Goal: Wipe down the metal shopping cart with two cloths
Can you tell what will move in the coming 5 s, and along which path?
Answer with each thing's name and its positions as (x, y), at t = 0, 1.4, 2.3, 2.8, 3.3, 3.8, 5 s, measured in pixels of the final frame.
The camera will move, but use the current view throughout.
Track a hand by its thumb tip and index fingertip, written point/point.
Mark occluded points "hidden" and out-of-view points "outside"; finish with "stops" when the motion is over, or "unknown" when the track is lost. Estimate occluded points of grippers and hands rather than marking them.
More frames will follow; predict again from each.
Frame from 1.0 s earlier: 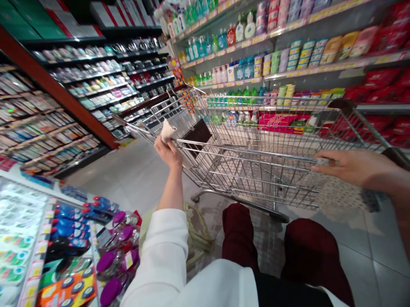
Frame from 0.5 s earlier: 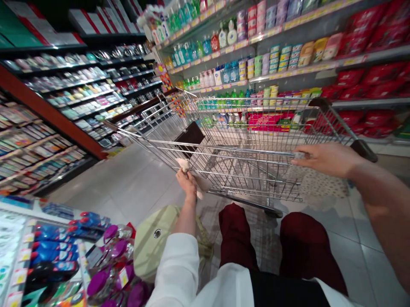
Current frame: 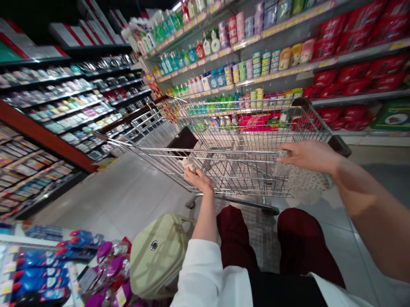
metal shopping cart: (224, 149) (223, 149) (216, 147) (217, 145) (217, 147) (217, 147) (219, 152)
cream cloth: (190, 166) (227, 147) (215, 159) (214, 159) (212, 161) (203, 163) (187, 169)
grey dotted cloth: (309, 178) (303, 180) (335, 172) (340, 159) (341, 164) (330, 179) (311, 178)
left hand: (197, 169)/(193, 162) (255, 139)/(252, 137) (260, 145)/(255, 153) (260, 145)/(254, 152) (255, 148)/(251, 156) (239, 153)/(236, 162) (214, 168)/(213, 179)
right hand: (278, 157)/(278, 151) (276, 158)/(278, 151) (365, 153)/(345, 145) (324, 127)/(337, 137) (333, 122)/(332, 138) (324, 134)/(325, 151) (309, 145)/(298, 150)

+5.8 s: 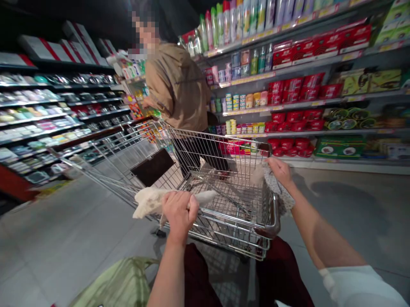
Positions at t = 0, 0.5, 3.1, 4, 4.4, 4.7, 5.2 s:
metal shopping cart: (192, 181) (195, 181) (221, 173) (221, 165) (221, 164) (220, 164) (218, 167)
cream cloth: (160, 201) (157, 204) (182, 191) (177, 206) (181, 202) (177, 204) (174, 216)
grey dotted cloth: (274, 184) (276, 193) (256, 215) (245, 209) (254, 188) (241, 203) (241, 217)
left hand: (192, 196)/(190, 208) (184, 202)/(183, 215) (189, 182)/(187, 185) (222, 186)/(214, 193) (216, 180)/(211, 186) (220, 182)/(214, 189) (219, 194)/(213, 201)
right hand: (270, 160)/(264, 165) (270, 165)/(266, 174) (257, 204)/(259, 192) (247, 197)/(246, 189) (265, 170)/(260, 169) (237, 187)/(243, 191) (237, 199)/(246, 202)

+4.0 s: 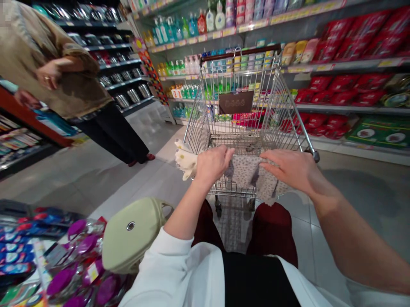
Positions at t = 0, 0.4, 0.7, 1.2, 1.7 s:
cream cloth: (190, 162) (193, 159) (189, 160) (186, 170) (179, 168)
grey dotted cloth: (255, 175) (272, 156) (253, 169) (250, 181) (247, 183)
left hand: (237, 150)/(226, 157) (232, 143)/(224, 149) (236, 146)/(226, 153) (233, 157)/(224, 164) (224, 177)/(210, 177)
right hand: (261, 164)/(261, 157) (292, 137)/(284, 137) (252, 153)/(257, 158) (250, 163)/(259, 169) (254, 181)/(255, 174)

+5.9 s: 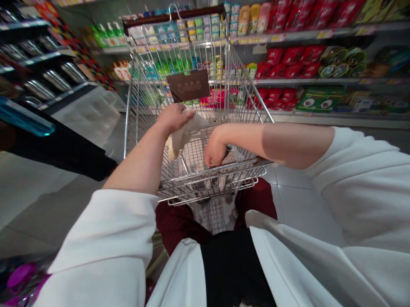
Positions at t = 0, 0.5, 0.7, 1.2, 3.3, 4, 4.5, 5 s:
cream cloth: (184, 131) (186, 131) (186, 130) (184, 133) (178, 166) (176, 164) (173, 160) (175, 158)
grey dotted cloth: (229, 164) (238, 160) (217, 164) (223, 174) hidden (217, 182) (212, 173) (215, 166)
left hand: (194, 112)/(187, 120) (195, 110)/(189, 115) (193, 109)/(188, 116) (194, 111)/(187, 119) (194, 153)/(186, 155) (195, 148)/(187, 148) (195, 145)/(187, 146) (195, 143)/(186, 144)
right hand: (204, 162)/(203, 162) (213, 163)/(212, 162) (214, 165)/(211, 162) (199, 181)/(196, 180) unknown

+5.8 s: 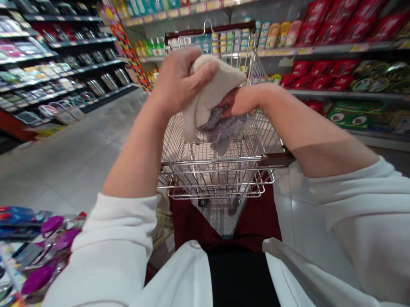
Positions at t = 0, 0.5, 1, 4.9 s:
cream cloth: (206, 92) (189, 162) (181, 199) (174, 187)
grey dotted cloth: (222, 130) (252, 157) (285, 189) (267, 154)
left hand: (215, 73)/(199, 84) (210, 188)/(208, 182) (188, 199)/(184, 196) (186, 188)/(181, 182)

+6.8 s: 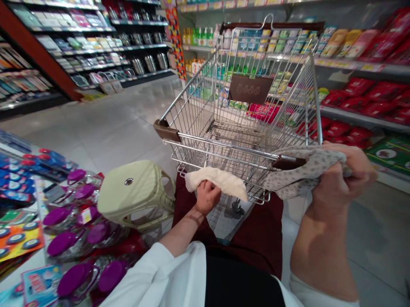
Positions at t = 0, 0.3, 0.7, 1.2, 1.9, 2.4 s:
cream cloth: (217, 181) (216, 189) (235, 189) (242, 194) (245, 197) hidden
left hand: (218, 188)/(220, 188) (216, 195)/(222, 194) (235, 200)/(241, 197) (246, 208)/(255, 204) (247, 207)/(255, 204) unknown

